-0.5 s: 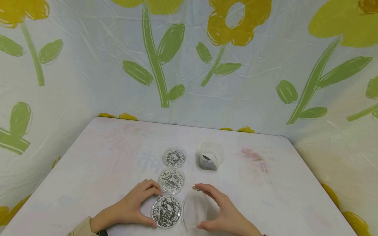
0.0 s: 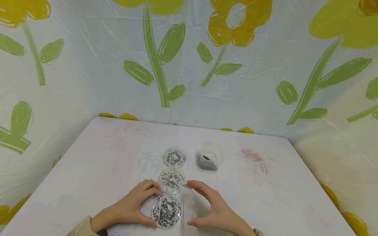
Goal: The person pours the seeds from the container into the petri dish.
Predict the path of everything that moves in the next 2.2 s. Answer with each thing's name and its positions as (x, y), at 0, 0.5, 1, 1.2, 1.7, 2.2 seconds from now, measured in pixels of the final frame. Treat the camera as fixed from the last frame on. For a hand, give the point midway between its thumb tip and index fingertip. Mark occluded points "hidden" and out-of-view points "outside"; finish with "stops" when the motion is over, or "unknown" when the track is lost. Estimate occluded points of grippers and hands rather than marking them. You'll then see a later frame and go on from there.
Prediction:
clear petri dish lid: (187, 207) (174, 206) (167, 207) (165, 208) (165, 210) (165, 212)
right hand: (194, 200) (181, 202) (169, 206) (166, 207) (164, 211) (162, 214)

